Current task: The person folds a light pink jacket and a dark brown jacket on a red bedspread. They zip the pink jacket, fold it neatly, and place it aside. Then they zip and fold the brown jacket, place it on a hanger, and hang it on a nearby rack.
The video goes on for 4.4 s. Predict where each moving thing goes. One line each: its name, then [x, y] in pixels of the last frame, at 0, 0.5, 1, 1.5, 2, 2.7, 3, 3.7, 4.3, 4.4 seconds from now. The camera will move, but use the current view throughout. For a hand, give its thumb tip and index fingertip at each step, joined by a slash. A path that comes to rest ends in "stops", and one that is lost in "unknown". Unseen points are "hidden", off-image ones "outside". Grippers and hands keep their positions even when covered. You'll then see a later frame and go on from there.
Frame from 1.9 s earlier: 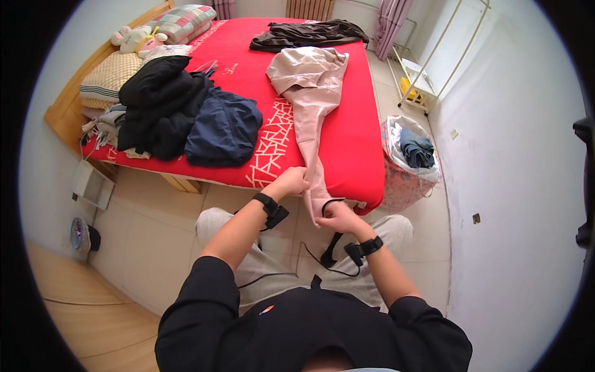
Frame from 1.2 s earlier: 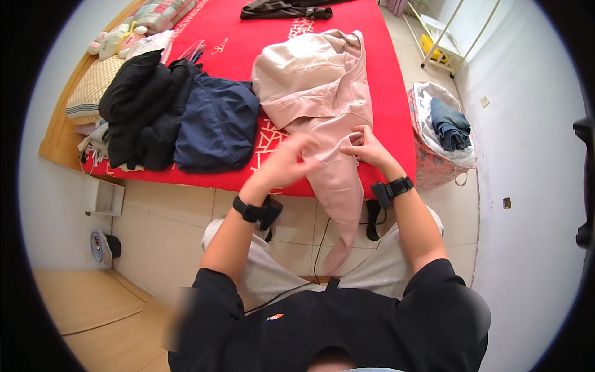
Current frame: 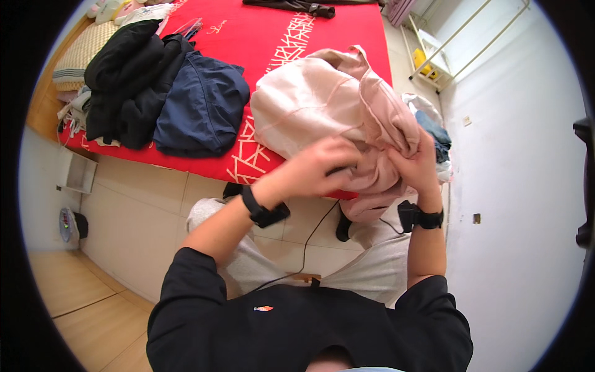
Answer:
light pink jacket: [339, 116] [449, 220] [431, 169] [446, 180] [456, 214] [309, 98] [298, 111] [305, 109] [310, 114] [310, 114]
left hand: [349, 178]/[365, 161] [386, 133]/[421, 108] outside [217, 69]/[208, 24] [315, 154]/[326, 149] outside [257, 140]/[241, 102] [327, 146]/[329, 137] [302, 167]/[302, 163] [297, 168]/[301, 161]
right hand: [389, 147]/[389, 120] [545, 199]/[558, 163] unknown

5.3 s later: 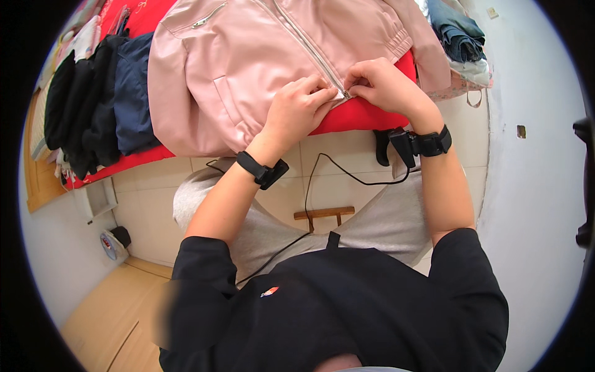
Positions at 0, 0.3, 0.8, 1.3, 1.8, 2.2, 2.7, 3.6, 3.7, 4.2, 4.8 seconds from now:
left hand: [333, 101]/[336, 95] [335, 101]/[335, 93] [334, 100]/[337, 94] [334, 100]/[333, 101] [334, 102]/[341, 97] [338, 104]/[341, 101] [340, 101]/[338, 102] [335, 112]/[342, 104] [334, 112]/[345, 102] [333, 113]/[347, 102] [329, 96]/[345, 99]
right hand: [354, 89]/[350, 84] [354, 90]/[348, 85] [353, 87]/[348, 85] [353, 88]/[350, 86] [349, 85]/[348, 82] [350, 85]/[347, 82] [352, 87]/[350, 84] [347, 91]/[343, 87] [345, 91]/[341, 87] [341, 83]/[337, 80] [344, 92]/[340, 89]

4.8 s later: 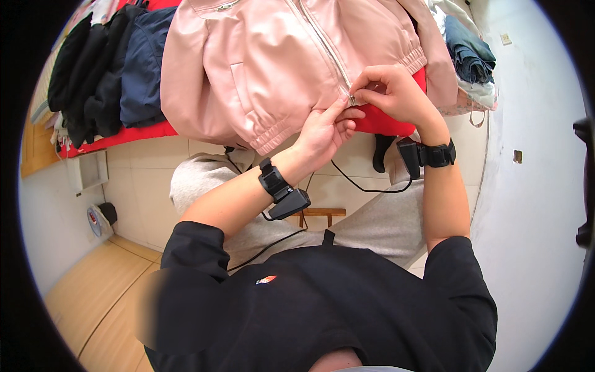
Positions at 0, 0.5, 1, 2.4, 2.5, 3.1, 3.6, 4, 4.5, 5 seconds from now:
light pink jacket: [302, 51] [303, 54] [303, 54] [312, 58] [311, 57] [304, 47] [274, 30] [260, 33] [275, 35] [276, 35]
left hand: [342, 95]/[357, 101] [348, 102]/[355, 112] [360, 127]/[357, 135] [345, 106]/[347, 106] [344, 109]/[347, 109] [345, 120]/[346, 118] [353, 120]/[355, 116] [351, 114]/[352, 104] [321, 88]/[315, 51] [320, 87]/[316, 54]
right hand: [358, 94]/[355, 90] [355, 94]/[353, 91] [358, 96]/[354, 90] [358, 94]/[358, 91] [357, 94]/[357, 91] [350, 81]/[351, 77] outside outside outside outside

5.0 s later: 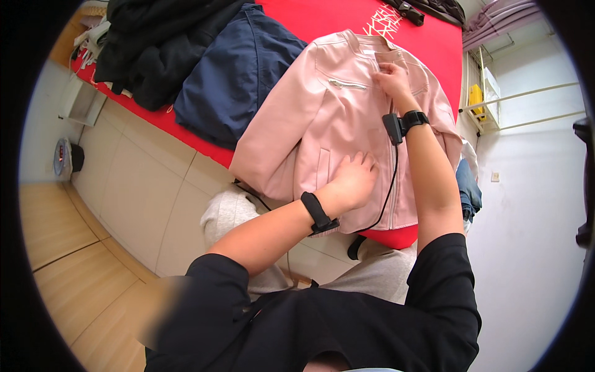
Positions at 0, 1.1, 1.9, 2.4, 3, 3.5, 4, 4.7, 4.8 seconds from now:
light pink jacket: [353, 130] [356, 127] [358, 132] [366, 138] [367, 165] [358, 167] [345, 135] [372, 164] [376, 161]
left hand: [362, 192]/[373, 165] [364, 190]/[374, 165] [342, 170]/[343, 149] [249, 168]/[228, 149] [115, 89]/[113, 86] [185, 143]/[194, 161] [213, 148]/[230, 151] [330, 100]/[335, 54] [361, 148]/[389, 113]
right hand: [370, 73]/[378, 66] [387, 99]/[389, 94] [376, 188]/[377, 160] [376, 204]/[372, 194] [372, 230]/[367, 224] [351, 246]/[348, 239] [426, 200]/[421, 184] [451, 179]/[441, 170] [450, 178]/[445, 169]

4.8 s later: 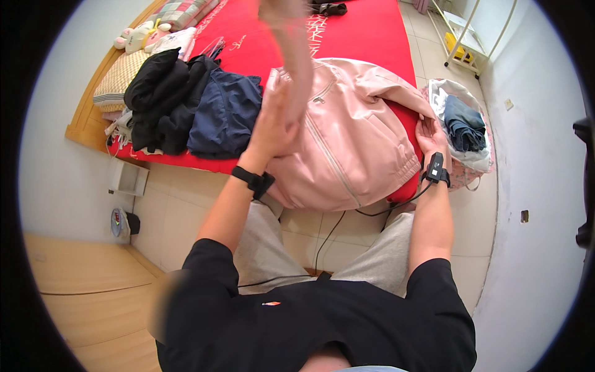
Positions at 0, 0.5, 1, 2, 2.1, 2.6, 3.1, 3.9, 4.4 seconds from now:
light pink jacket: [337, 130] [338, 131] [328, 146] [336, 150] [334, 149] [334, 151] [343, 153] stops
left hand: [293, 119]/[283, 85] [276, 111]/[270, 109] [192, 135]/[196, 134] [175, 126]/[186, 118] [172, 124]/[186, 116] [159, 115]/[159, 104] [319, 188]/[337, 146] [310, 165]/[307, 133] [278, 140]/[263, 126]
right hand: [438, 119]/[430, 114] [437, 110]/[434, 108] [491, 148]/[506, 154] [366, 159]/[362, 149] [364, 161]/[357, 143] [359, 172]/[352, 148] [389, 168]/[386, 153] [426, 171]/[431, 157] [416, 168]/[432, 149]

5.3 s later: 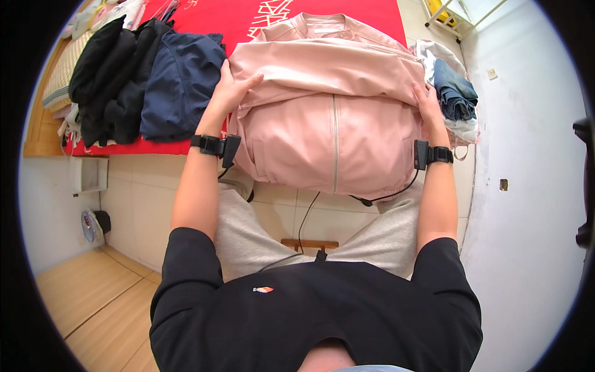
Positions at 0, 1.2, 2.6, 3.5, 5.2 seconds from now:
light pink jacket: [330, 102] [335, 152] [324, 85] [326, 87] [328, 91]
left hand: [260, 78]/[232, 65] [243, 197]/[250, 180] [292, 101]/[278, 70] [316, 115]/[302, 80] [300, 84]/[302, 94]
right hand: [413, 82]/[424, 83] [445, 173]/[443, 150] [336, 101]/[350, 75] [416, 109]/[416, 113] [345, 103]/[352, 77]

